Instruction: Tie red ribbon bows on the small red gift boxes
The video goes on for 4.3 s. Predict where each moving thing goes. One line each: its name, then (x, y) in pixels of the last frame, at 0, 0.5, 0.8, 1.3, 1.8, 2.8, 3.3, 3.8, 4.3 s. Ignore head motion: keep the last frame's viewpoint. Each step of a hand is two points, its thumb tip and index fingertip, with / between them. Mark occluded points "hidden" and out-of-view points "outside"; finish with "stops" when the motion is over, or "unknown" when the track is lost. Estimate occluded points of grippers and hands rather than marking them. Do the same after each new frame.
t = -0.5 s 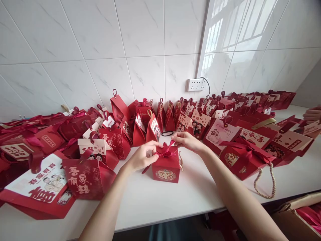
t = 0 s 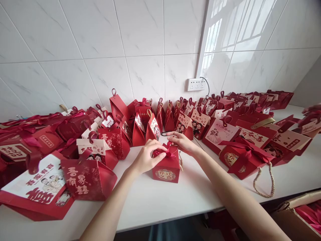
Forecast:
left hand: (165, 153)/(167, 151) (164, 153)/(167, 152) (163, 154)/(167, 150) (164, 154)/(169, 151) (164, 155)/(169, 153) (164, 155)/(169, 153) (159, 154)/(157, 155) (157, 156)/(151, 158) (161, 149)/(152, 160)
right hand: (167, 138)/(166, 136) (173, 133)/(172, 136) (172, 138)/(170, 137) (167, 137)/(169, 139) (166, 138)/(167, 139) (170, 143)/(171, 141) (171, 151)/(172, 156) (174, 150)/(179, 158) (175, 147)/(176, 158)

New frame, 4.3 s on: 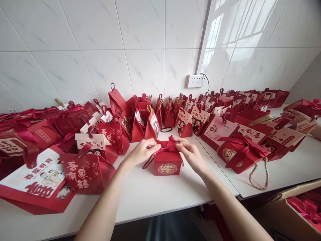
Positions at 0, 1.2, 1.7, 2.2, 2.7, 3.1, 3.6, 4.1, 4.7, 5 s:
red gift box with gold emblem, ribbon bow and rope handles: (168, 159) (168, 161) (163, 173) (162, 190) (167, 197) (166, 198) (165, 205) (164, 207) (173, 213) (179, 207)
left hand: (161, 145)/(152, 155) (159, 151)/(147, 156) (144, 160)/(134, 148) (150, 177)/(151, 162) (159, 200)/(145, 172) (161, 207)/(145, 176) (167, 201)/(147, 184) (166, 200)/(144, 189) (175, 206)/(152, 186) (179, 201)/(169, 175)
right hand: (175, 142)/(176, 153) (177, 144)/(170, 145) (194, 160)/(185, 166) (170, 218)/(175, 161) (180, 224)/(180, 169) (205, 211)/(196, 211) (191, 230)/outside (197, 237)/outside outside (200, 194)/(210, 222)

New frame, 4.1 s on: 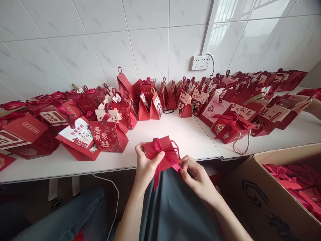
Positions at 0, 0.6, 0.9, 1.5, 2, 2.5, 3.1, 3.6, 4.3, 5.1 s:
red gift box with gold emblem, ribbon bow and rope handles: (160, 154) (165, 155) (170, 153) (168, 156) (165, 157) (166, 160) (167, 160) (171, 160) (178, 164) (200, 150)
left hand: (162, 150)/(148, 145) (167, 152)/(153, 143) (170, 149)/(165, 136) (160, 152)/(159, 155) (158, 159)/(159, 161) (152, 161)/(151, 160) (152, 158)/(150, 158) (156, 155)/(153, 154) (189, 205)/(197, 210) (155, 145)/(153, 144)
right hand: (180, 168)/(187, 178) (187, 170)/(185, 186) (184, 144)/(191, 162) (180, 149)/(186, 160) (177, 151)/(181, 159) (179, 150)/(183, 159) (182, 149)/(186, 161) (177, 177)/(185, 142) (181, 182)/(206, 143) (208, 166)/(223, 137)

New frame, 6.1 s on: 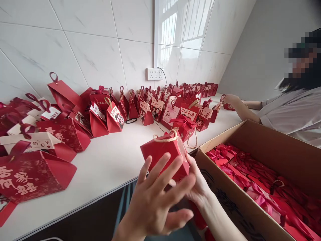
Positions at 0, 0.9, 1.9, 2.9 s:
red gift box with gold emblem, ribbon bow and rope handles: (165, 157) (187, 156) (191, 166) (257, 164)
left hand: (173, 192)/(170, 162) (143, 173)/(146, 168) (177, 179)/(179, 183) (170, 153)/(169, 148)
right hand: (183, 153)/(169, 153) (194, 173)/(216, 142) (201, 181)/(217, 148) (256, 171)/(273, 159)

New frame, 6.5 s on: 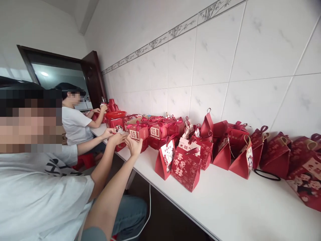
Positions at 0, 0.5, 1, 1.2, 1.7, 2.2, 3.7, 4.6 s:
red gift box with cream label and ribbon bow: (137, 132) (151, 142) (181, 165) (235, 211) (279, 232) (262, 173) (264, 177) (267, 178)

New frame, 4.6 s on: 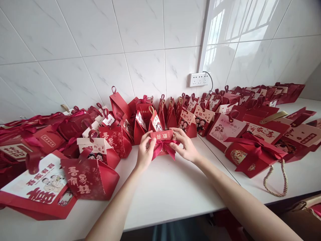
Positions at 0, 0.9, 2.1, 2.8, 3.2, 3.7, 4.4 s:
left hand: (155, 138)/(156, 144) (153, 139)/(155, 144) (154, 140)/(154, 148) (159, 144)/(153, 143) stops
right hand: (169, 143)/(174, 147) (173, 134)/(174, 145) (173, 136)/(176, 145) (172, 137)/(172, 145) (171, 138)/(169, 141) stops

